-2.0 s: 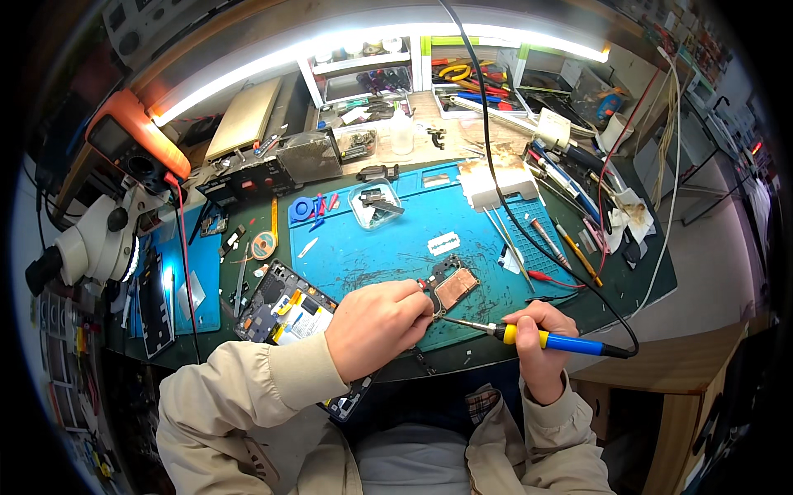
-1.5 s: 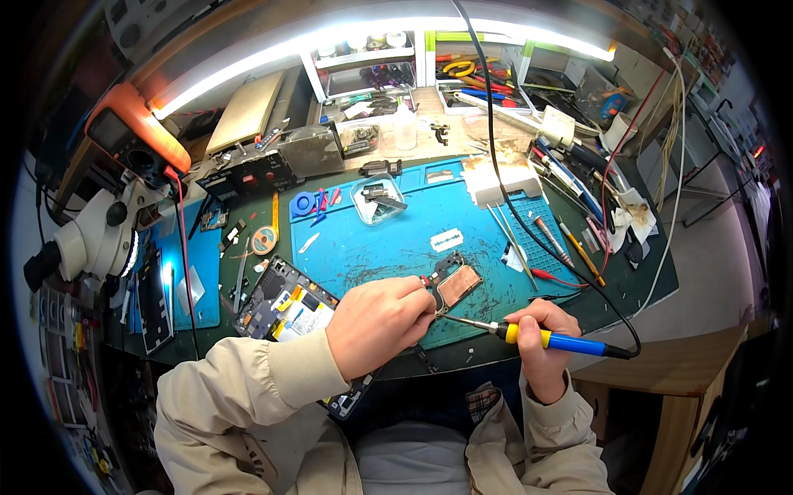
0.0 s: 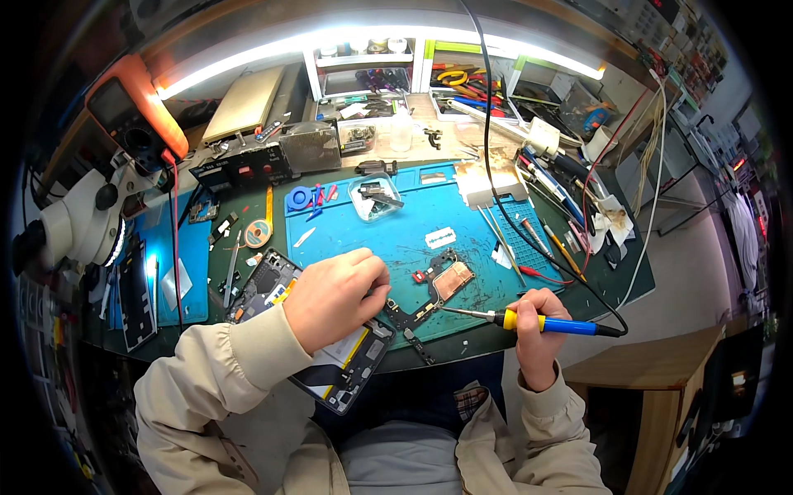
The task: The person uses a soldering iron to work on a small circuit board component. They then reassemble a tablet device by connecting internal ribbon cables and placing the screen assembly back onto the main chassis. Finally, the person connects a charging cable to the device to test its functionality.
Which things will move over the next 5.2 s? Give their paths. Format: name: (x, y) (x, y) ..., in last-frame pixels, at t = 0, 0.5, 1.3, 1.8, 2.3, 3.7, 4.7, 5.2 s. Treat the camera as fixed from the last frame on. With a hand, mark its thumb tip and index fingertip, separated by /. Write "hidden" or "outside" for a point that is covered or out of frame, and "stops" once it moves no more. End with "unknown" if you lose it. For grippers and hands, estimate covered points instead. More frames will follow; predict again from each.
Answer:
blue and yellow soldering iron: (528, 322) (585, 300) outside hidden hidden hidden hidden hidden
small circuit board with copper shielding: (441, 287) (441, 287) (441, 287) (441, 287) (441, 287) (519, 259) (476, 288) (473, 288)
opened tablet chassis with battery: (312, 334) (312, 334) (312, 334) (312, 334) (312, 334) (388, 328) (398, 324) (398, 324)
left hand: (378, 292)/(376, 285) (375, 278)/(371, 272) (391, 237)/(380, 231) (485, 223)/(470, 217) (345, 288)/(358, 247) (379, 374)/(394, 353) (357, 331)/(375, 305) (358, 327)/(376, 303)
right hand: (520, 303)/(518, 314) (591, 273)/(586, 281) outside outside (471, 265)/(467, 240) (578, 246)/(567, 234) (530, 264)/(518, 260) (530, 261)/(517, 258)

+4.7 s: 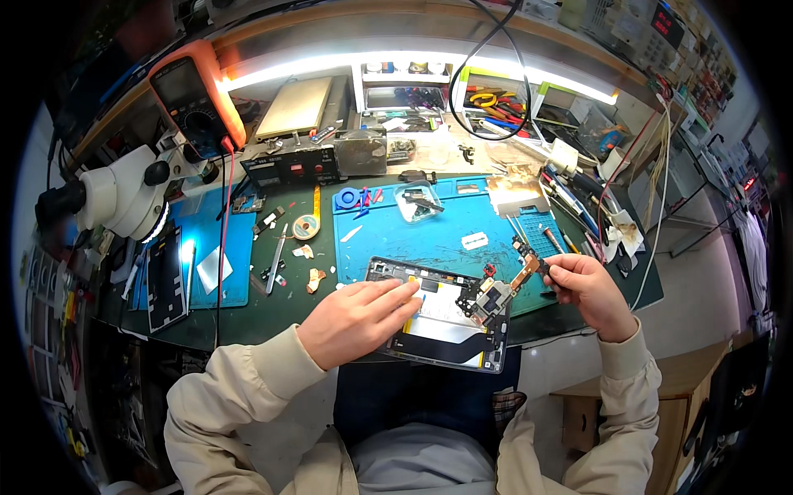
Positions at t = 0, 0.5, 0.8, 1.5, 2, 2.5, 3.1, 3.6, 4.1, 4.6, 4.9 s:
small circuit board with copper shielding: (502, 290) (499, 290) (501, 290) (500, 297) (506, 292) (406, 304) (392, 313) stops
small blue and white plastic card: (419, 301) (419, 300) (421, 300) hidden hidden (275, 283) stops
left hand: (395, 322)/(414, 297) (395, 318)/(414, 297) (397, 318)/(417, 297) (404, 311)/(410, 298) (349, 285)/(358, 271) (343, 311)/(356, 287) (343, 370)/(351, 334) (357, 361)/(359, 335) (358, 358)/(361, 342) stops
right hand: (551, 267)/(540, 265) (551, 265)/(540, 263) (551, 268)/(540, 266) (550, 272)/(538, 273) (554, 266)/(542, 266) (461, 264)/(444, 259) (432, 285)/(426, 274) (432, 287)/(425, 274) (433, 289)/(432, 278) (432, 285)/(428, 274) (432, 283)/(427, 273)

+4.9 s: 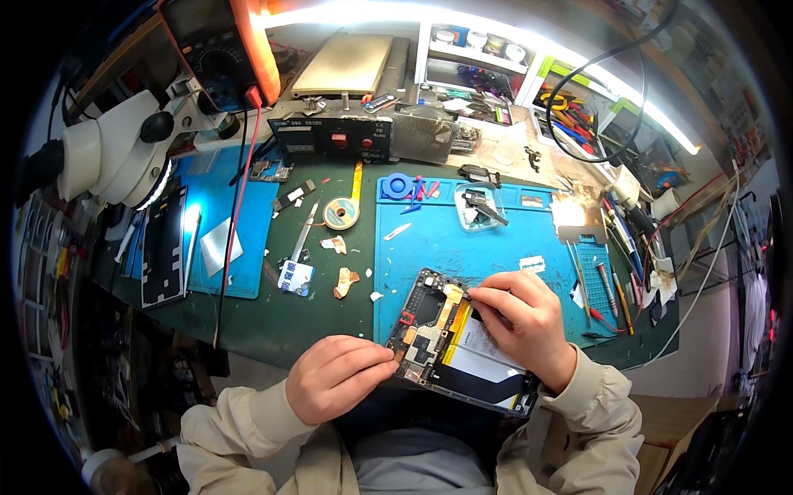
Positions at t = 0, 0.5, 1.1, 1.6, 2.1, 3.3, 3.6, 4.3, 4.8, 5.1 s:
left hand: (378, 374)/(392, 362) (393, 380)/(402, 363) (415, 392)/(428, 372) (429, 380)/(425, 332) (429, 383)/(419, 319) (421, 383)/(422, 327) (419, 381)/(418, 311) (420, 377)/(414, 308) (408, 377)/(409, 320) (380, 379)/(388, 355)
right hand: (478, 305)/(476, 294) (483, 305)/(480, 295) (479, 305)/(476, 294) (474, 313)/(476, 297) (460, 332)/(459, 316) (452, 389)/(455, 366) (452, 373)/(458, 360) (453, 373)/(460, 364) (461, 364)/(453, 352) (450, 374)/(444, 354)

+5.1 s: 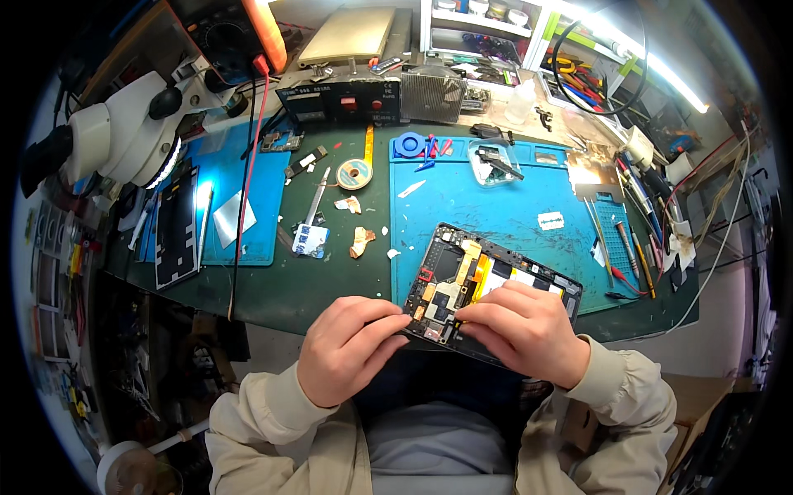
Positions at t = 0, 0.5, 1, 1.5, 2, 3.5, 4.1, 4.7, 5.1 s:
right hand: (472, 335)/(465, 313) (459, 372)/(441, 332) (457, 359)/(450, 327) (452, 351)/(452, 328) (452, 351)/(453, 327) (475, 350)/(457, 323) (467, 339)/(442, 325) stops

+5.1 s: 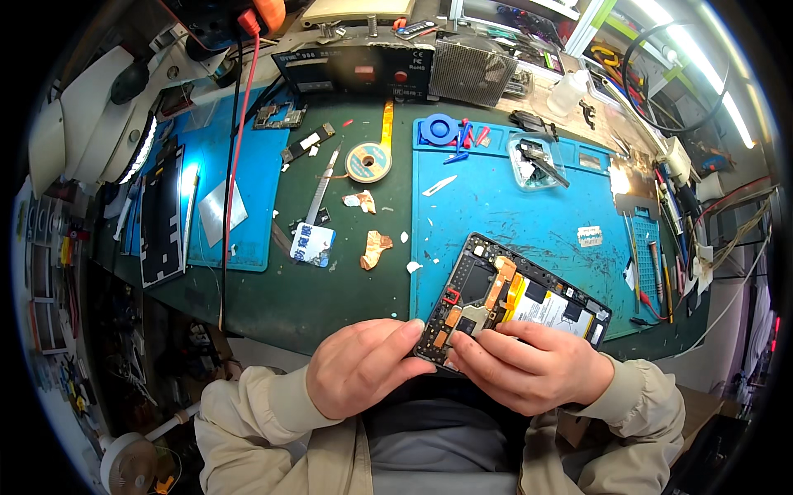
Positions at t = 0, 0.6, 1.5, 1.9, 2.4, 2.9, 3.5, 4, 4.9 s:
left hand: (426, 367)/(419, 328) (427, 367)/(436, 337) (416, 370)/(438, 354) (416, 365)/(438, 352) (428, 360)/(450, 328) (442, 376)/(459, 320) (436, 372)/(450, 315) (435, 372)/(448, 317) (433, 380)/(421, 344)
right hand: (487, 367)/(463, 349) (492, 375)/(468, 354) (487, 375)/(456, 359) (491, 368)/(469, 344) (492, 365)/(474, 335) (505, 364)/(488, 329) (504, 371)/(489, 334) (494, 397)/(490, 352) (471, 391)/(470, 327)

